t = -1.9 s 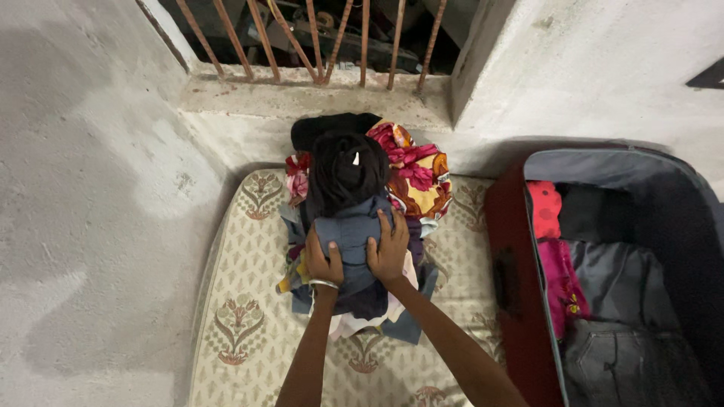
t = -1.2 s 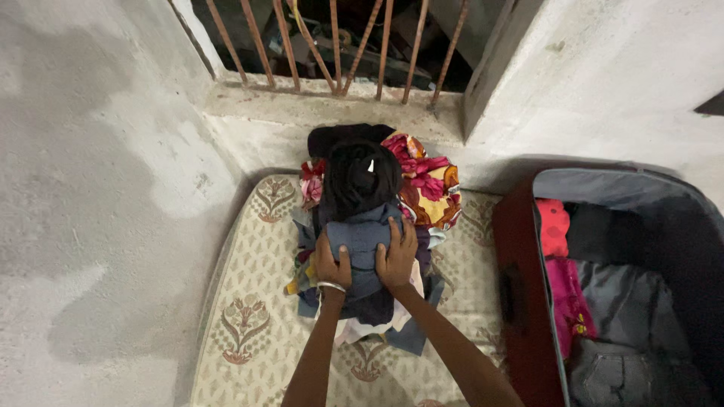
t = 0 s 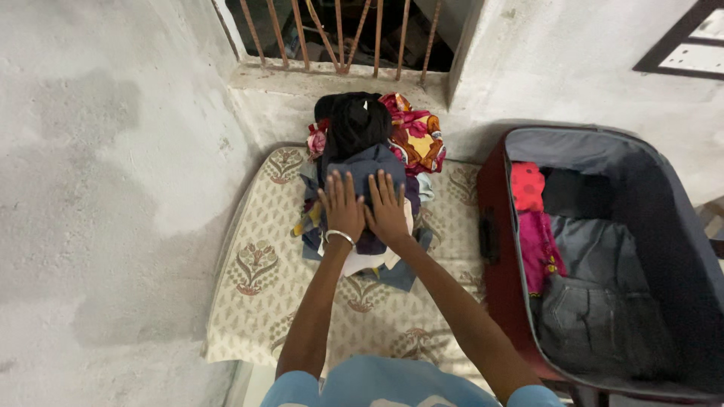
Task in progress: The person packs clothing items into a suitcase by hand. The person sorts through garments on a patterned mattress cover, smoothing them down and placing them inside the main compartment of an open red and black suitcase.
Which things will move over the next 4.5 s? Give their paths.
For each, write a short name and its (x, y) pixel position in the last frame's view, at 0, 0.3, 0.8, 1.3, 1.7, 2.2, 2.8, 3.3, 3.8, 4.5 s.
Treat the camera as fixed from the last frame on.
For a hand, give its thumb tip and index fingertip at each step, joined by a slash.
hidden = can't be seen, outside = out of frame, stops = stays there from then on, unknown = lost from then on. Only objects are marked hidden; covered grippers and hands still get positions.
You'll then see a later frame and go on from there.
magenta patterned garment: (540, 249) (540, 249) (540, 249) (540, 249) (540, 249) (540, 249) (540, 249) (518, 244) (519, 246) (542, 227)
left hand: (360, 198)/(346, 174) (382, 224)/(374, 193) (417, 219)/(419, 195) (453, 223)/(454, 193) (454, 219)/(457, 204) (473, 188)/(473, 186) (522, 242)/(525, 235) (507, 298)/(509, 288) (537, 277)/(524, 275) (553, 196)/(533, 199)
right hand: (364, 205)/(373, 176) (388, 222)/(398, 190) (418, 228)/(424, 198) (459, 213)/(463, 191) (457, 217)/(462, 211) (476, 198)/(480, 195) (530, 248)/(535, 247) (533, 275)/(536, 268) (529, 255)/(532, 255) (554, 205)/(541, 211)

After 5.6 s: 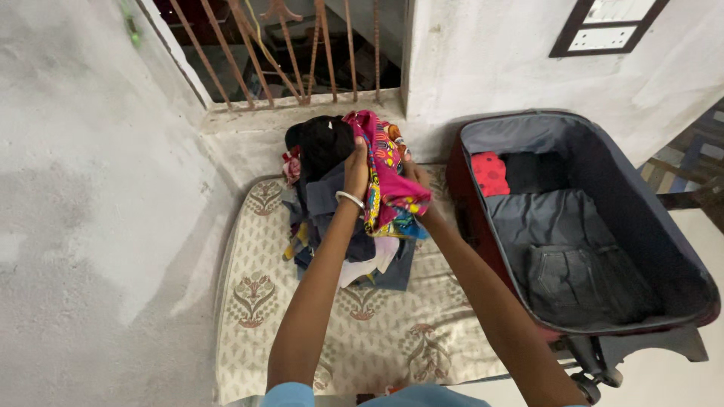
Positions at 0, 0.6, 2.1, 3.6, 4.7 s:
magenta patterned garment: (388, 175) (422, 172) (416, 169) (425, 172) (435, 183)
left hand: (360, 140)/(372, 157) (410, 135)/(417, 146) (370, 158)/(364, 148) (341, 150)/(341, 133) (413, 145)/(406, 133)
right hand: (404, 161)/(394, 168) (432, 173)/(429, 170) (484, 152)/(487, 147) (474, 138)/(476, 130) (440, 128)/(440, 123)

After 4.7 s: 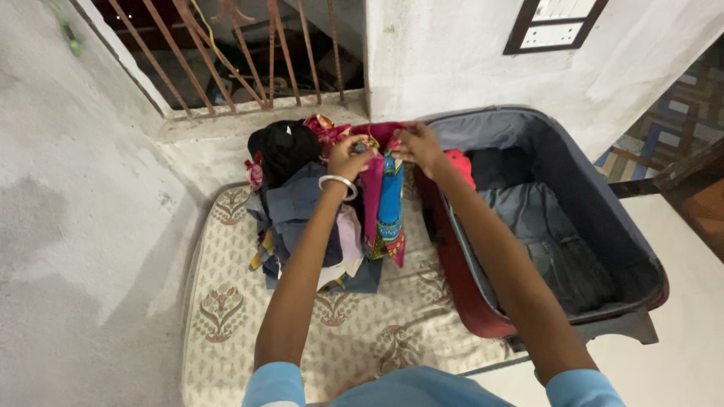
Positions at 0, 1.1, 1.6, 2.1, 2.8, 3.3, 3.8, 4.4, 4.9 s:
magenta patterned garment: (384, 192) (381, 205) (374, 206) (379, 202) (400, 177) (392, 205) (361, 214) (324, 217) (269, 262)
left hand: (374, 151)/(367, 140) (361, 162)/(353, 150) (354, 158)/(347, 148) (371, 150)/(368, 138) (406, 207)/(388, 183) (366, 200)/(366, 199) (341, 198)/(343, 191) (307, 225)/(298, 219) (269, 260)/(263, 254)
right hand: (400, 133)/(401, 128) (414, 137)/(417, 132) (409, 154)/(412, 149) (380, 152)/(382, 147) (418, 132)/(406, 137) (426, 150)/(404, 162) (379, 196)/(355, 208) (352, 202)/(344, 201) (289, 260)/(290, 255)

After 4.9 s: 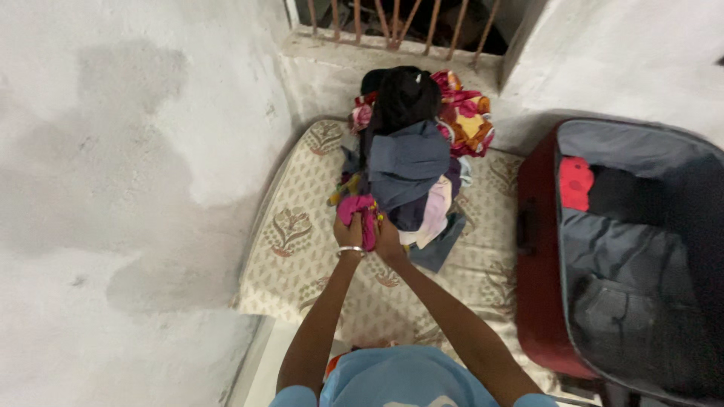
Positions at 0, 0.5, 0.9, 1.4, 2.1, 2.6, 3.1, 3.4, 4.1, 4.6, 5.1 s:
magenta patterned garment: (361, 215) (298, 161) (342, 154) (360, 187) (349, 183) (340, 175) stops
left hand: (357, 211)/(353, 203) (297, 166)/(286, 160) (346, 156)/(340, 149) (376, 195)/(364, 190) (365, 194)/(351, 188) (358, 187)/(349, 174) (380, 175)/(368, 149) (412, 188)/(410, 152) (466, 205)/(465, 193) (493, 216)/(485, 212) (536, 197)/(537, 192)
right hand: (374, 219)/(375, 214) (316, 153)/(322, 130) (338, 158)/(338, 149) (348, 197)/(351, 182) (342, 201)/(346, 183) (356, 192)/(355, 171) (386, 181)/(398, 144) (414, 184)/(439, 146) (472, 205)/(479, 188) (493, 218)/(502, 218) (545, 202)/(550, 194)

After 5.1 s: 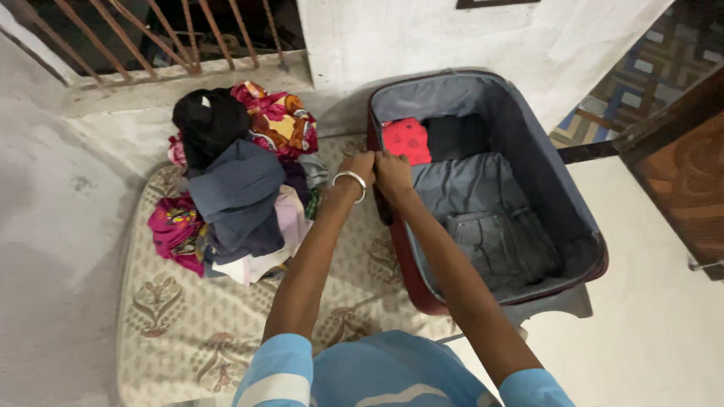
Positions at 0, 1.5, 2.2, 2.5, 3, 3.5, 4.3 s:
red polka-dot garment: (406, 140) (406, 140) (406, 140) (406, 140) (406, 140) (406, 144) (424, 141)
left hand: (369, 170)/(370, 164) (403, 163)/(395, 151) (403, 182)/(405, 167) (401, 184)/(404, 176) (403, 182)/(407, 169) (411, 178)/(407, 175) (417, 150)/(403, 135)
right hand: (378, 171)/(379, 162) (400, 190)/(411, 162) (384, 167)/(389, 165) (385, 170)/(391, 166) (387, 171)/(390, 155) (395, 173)/(398, 172) (440, 133)/(431, 147)

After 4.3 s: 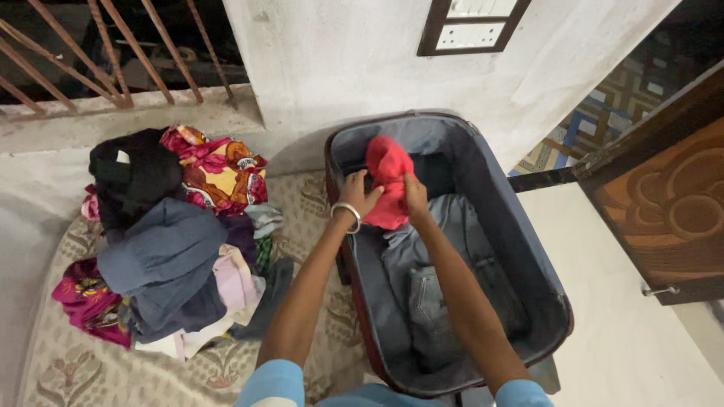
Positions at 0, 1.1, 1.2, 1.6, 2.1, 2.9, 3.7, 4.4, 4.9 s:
red polka-dot garment: (387, 183) (278, 171) (258, 176) (263, 190) (313, 226) (301, 212) (283, 217) (297, 256) (286, 227)
left hand: (380, 190)/(365, 173) (262, 170)/(255, 156) (250, 181)/(235, 163) (254, 249)/(269, 224) (251, 280)/(235, 252) (265, 232)/(252, 201) (231, 214)/(240, 206) (247, 217)/(249, 213) (309, 246)/(250, 199)
right hand: (404, 172)/(395, 185) (302, 167)/(318, 147) (281, 183)/(285, 167) (251, 203)/(245, 193) (284, 190)/(282, 182) (290, 181)/(287, 181) (309, 179)/(313, 165) (307, 212)/(309, 214) (300, 160)/(289, 161)

